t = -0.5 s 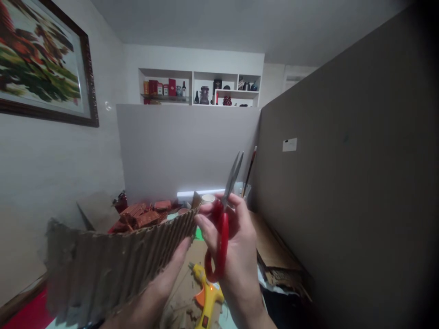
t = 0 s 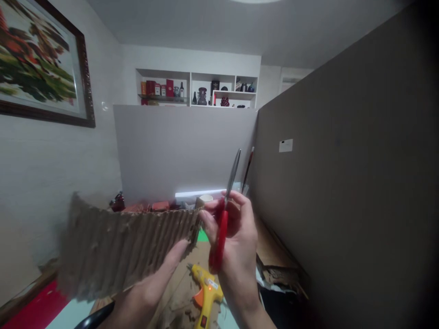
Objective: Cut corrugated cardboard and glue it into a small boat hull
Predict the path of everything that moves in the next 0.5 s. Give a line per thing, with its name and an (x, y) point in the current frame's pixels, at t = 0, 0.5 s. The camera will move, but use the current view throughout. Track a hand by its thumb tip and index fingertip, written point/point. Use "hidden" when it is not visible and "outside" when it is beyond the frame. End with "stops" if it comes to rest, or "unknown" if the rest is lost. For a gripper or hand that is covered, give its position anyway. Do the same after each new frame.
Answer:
corrugated cardboard strip: (130, 249) (140, 225)

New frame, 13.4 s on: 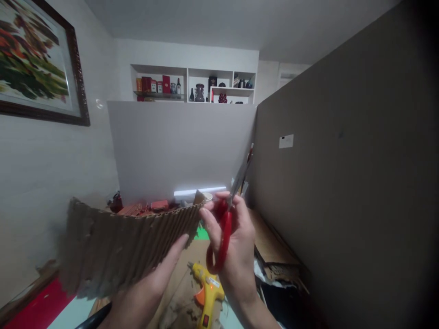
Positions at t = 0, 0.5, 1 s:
corrugated cardboard strip: (130, 249) (139, 221) (151, 219)
red-handled scissors: (228, 210) (203, 230) (216, 218)
right hand: (203, 209)/(215, 199) (189, 223)/(195, 210) (193, 218)/(206, 201)

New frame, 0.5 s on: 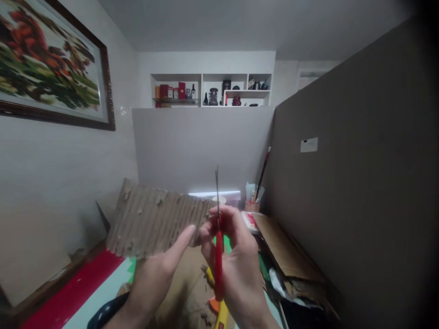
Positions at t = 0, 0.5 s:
corrugated cardboard strip: (158, 220) (169, 218)
red-handled scissors: (219, 233) (232, 222)
left hand: (185, 247)/(186, 230) (186, 233)/(186, 229)
right hand: (205, 225)/(210, 213) (209, 221)/(222, 205)

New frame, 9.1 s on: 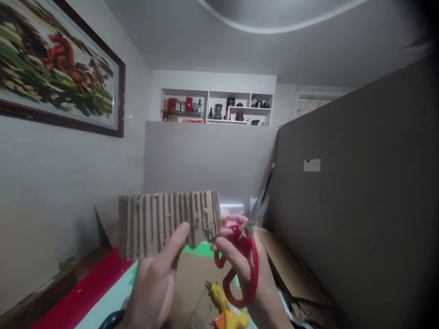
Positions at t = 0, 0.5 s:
corrugated cardboard strip: (170, 222) (217, 248)
red-handled scissors: (244, 242) (294, 229)
right hand: (221, 234)/(230, 221) (269, 220)/(267, 211)

